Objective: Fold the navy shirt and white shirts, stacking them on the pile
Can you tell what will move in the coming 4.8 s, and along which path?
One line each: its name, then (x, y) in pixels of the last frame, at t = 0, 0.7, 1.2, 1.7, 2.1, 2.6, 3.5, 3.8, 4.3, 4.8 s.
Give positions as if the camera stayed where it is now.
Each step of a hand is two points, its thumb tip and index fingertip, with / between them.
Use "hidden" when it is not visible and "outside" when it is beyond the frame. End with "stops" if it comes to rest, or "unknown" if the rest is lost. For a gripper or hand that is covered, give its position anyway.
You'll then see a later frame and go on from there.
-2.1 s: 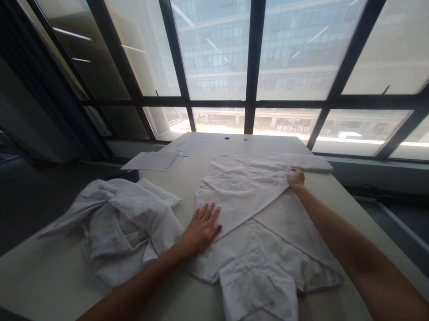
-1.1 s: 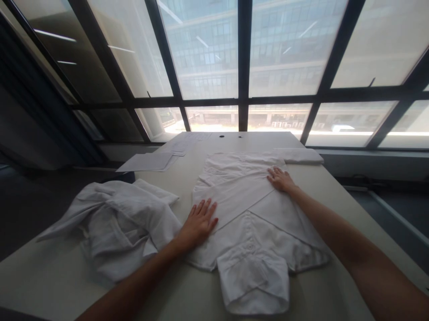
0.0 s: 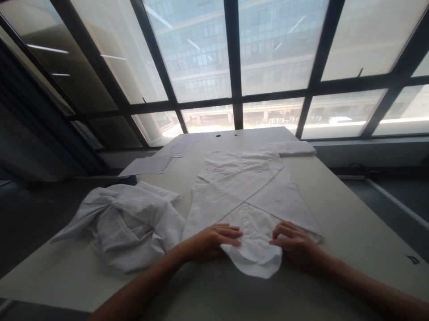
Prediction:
white shirt: (245, 200) (246, 194) (247, 193) (246, 195) (247, 196) (265, 204) (282, 214) (284, 211) (275, 206) (266, 204)
left hand: (232, 253)/(244, 248) (228, 233)/(229, 207) (249, 245)/(250, 216) (234, 254)/(239, 226) (243, 263)/(245, 231) (287, 271)/(289, 248) (229, 201)/(227, 190) (236, 217)/(232, 203) (224, 198)/(225, 188) (219, 208)/(217, 197)
right hand: (277, 248)/(271, 251) (272, 226)/(268, 213) (252, 239)/(250, 216) (266, 243)/(263, 218) (279, 247)/(269, 225) (278, 229)/(281, 208) (343, 220)/(347, 207) (342, 200)/(337, 190) (315, 193)/(322, 186) (306, 187)/(308, 180)

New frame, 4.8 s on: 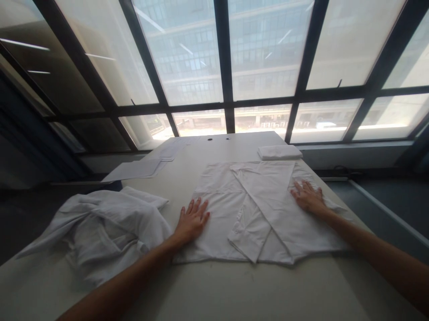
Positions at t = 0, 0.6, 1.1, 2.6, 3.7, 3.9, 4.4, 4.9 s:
white shirt: (256, 207) (256, 207) (257, 207) (258, 207) (256, 212) (257, 212) (257, 211) (254, 198)
left hand: (208, 213)/(207, 202) (203, 209)/(207, 202) (216, 226)/(221, 213) (213, 229)/(220, 221) (176, 260)/(198, 242) (178, 250)/(199, 240) (185, 225)/(186, 226) (196, 204)/(190, 211)
right hand: (293, 189)/(296, 183) (296, 190)/(296, 184) (298, 192)/(297, 185) (298, 197)/(297, 190) (363, 249)/(344, 235) (364, 243)/(343, 231) (362, 215)/(359, 213) (328, 194)/(330, 190)

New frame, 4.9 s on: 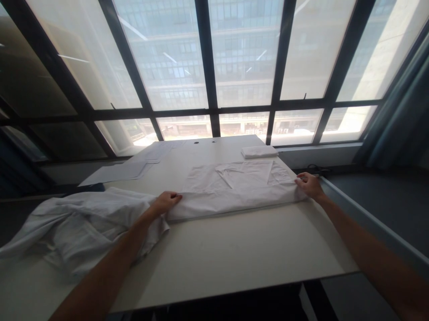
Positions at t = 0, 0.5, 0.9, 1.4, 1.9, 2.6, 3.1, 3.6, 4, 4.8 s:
left hand: (185, 196)/(179, 203) (183, 199)/(180, 204) (191, 194)/(192, 187) (253, 208)/(253, 196) (252, 210)/(252, 197) (253, 211)/(252, 197) (237, 205)/(238, 196) (201, 206)/(198, 196) (203, 204)/(203, 194) (225, 213)/(231, 205)
right hand: (296, 180)/(297, 178) (298, 183)/(301, 181) (285, 182)/(283, 180) (258, 195)/(258, 185) (292, 183)/(295, 178) (272, 177)/(274, 174) (274, 180)/(274, 178) (275, 181)/(275, 176) (263, 181)/(259, 175) (255, 188)/(251, 182)

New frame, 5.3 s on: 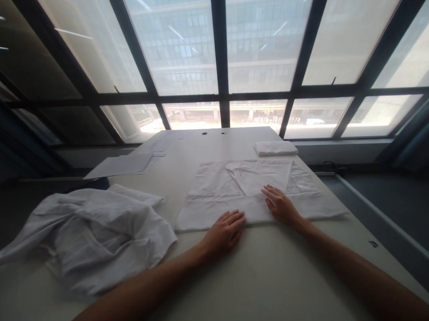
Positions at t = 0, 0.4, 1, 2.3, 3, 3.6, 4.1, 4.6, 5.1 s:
left hand: (237, 231)/(247, 220) (238, 232)/(249, 219) (235, 232)/(248, 220) (236, 244)/(249, 229) (232, 248)/(247, 236) (233, 237)/(242, 220) (233, 239)/(243, 222) stops
right hand: (267, 199)/(260, 190) (271, 198)/(261, 188) (256, 200)/(247, 189) (249, 206)/(249, 192) (252, 207)/(250, 191) (266, 197)/(267, 185) (268, 196)/(268, 185) unknown

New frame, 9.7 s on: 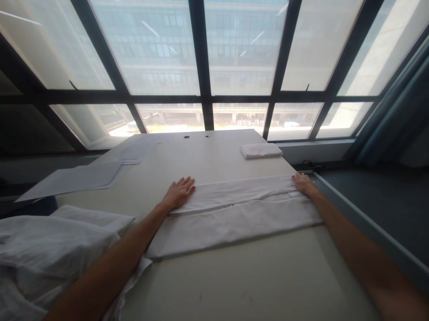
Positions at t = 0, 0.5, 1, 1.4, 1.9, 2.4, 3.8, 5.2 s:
white shirt: (238, 210) (237, 208) (241, 209) (239, 205) (239, 204) (240, 204) (228, 208) (226, 208)
left hand: (193, 187)/(195, 180) (221, 206)/(224, 193) (225, 211)/(227, 196) (224, 207)/(225, 195) unknown
right hand: (293, 176)/(294, 173) (275, 176)/(273, 171) (262, 192)/(263, 185) (265, 185)/(264, 178) (301, 179)/(300, 180) (297, 181)/(297, 186) (267, 179)/(262, 177) (265, 234)/(254, 210)

